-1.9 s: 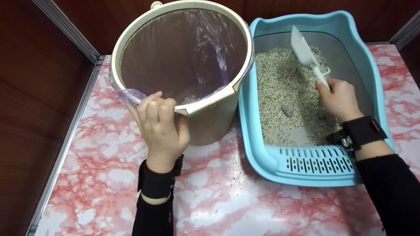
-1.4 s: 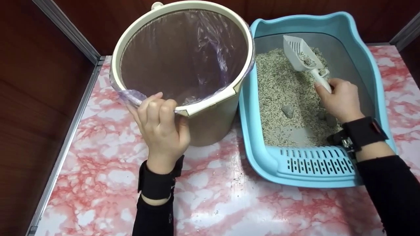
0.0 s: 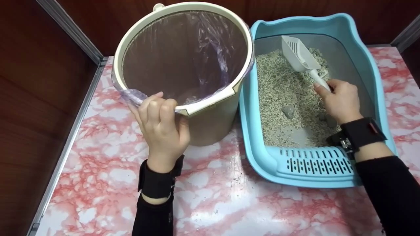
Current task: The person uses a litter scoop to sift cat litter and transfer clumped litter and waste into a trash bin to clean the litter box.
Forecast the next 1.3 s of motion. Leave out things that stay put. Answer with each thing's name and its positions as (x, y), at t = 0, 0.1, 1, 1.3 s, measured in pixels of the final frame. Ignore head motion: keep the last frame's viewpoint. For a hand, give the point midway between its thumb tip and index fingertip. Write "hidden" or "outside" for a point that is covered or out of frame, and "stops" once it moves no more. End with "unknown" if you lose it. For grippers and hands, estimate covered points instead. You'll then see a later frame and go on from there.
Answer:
white slotted litter scoop: (304, 60) (303, 60) (297, 68) (297, 68)

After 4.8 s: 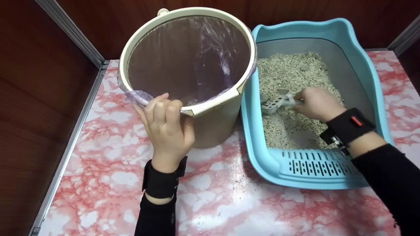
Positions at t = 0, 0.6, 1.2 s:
white slotted litter scoop: hidden (278, 102) (284, 93)
large gray litter clump: hidden (263, 98) (268, 88)

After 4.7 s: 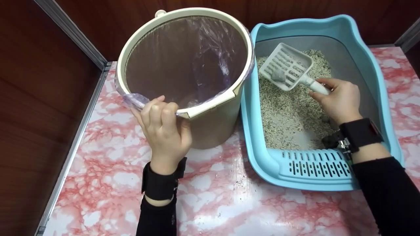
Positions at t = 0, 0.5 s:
white slotted litter scoop: (292, 70) (299, 53)
large gray litter clump: (278, 75) (284, 60)
right hand: (316, 85) (321, 75)

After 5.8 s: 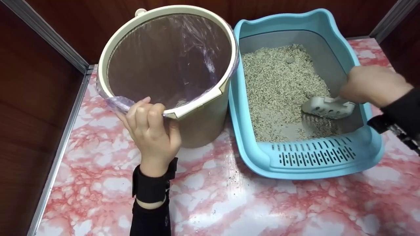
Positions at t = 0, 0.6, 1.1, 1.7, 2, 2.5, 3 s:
white slotted litter scoop: (327, 108) (300, 93) (302, 81) (305, 78) (306, 77) (307, 75) (302, 61)
right hand: (350, 94) (307, 91) (320, 86) (317, 85) (315, 90) (315, 88) (314, 80)

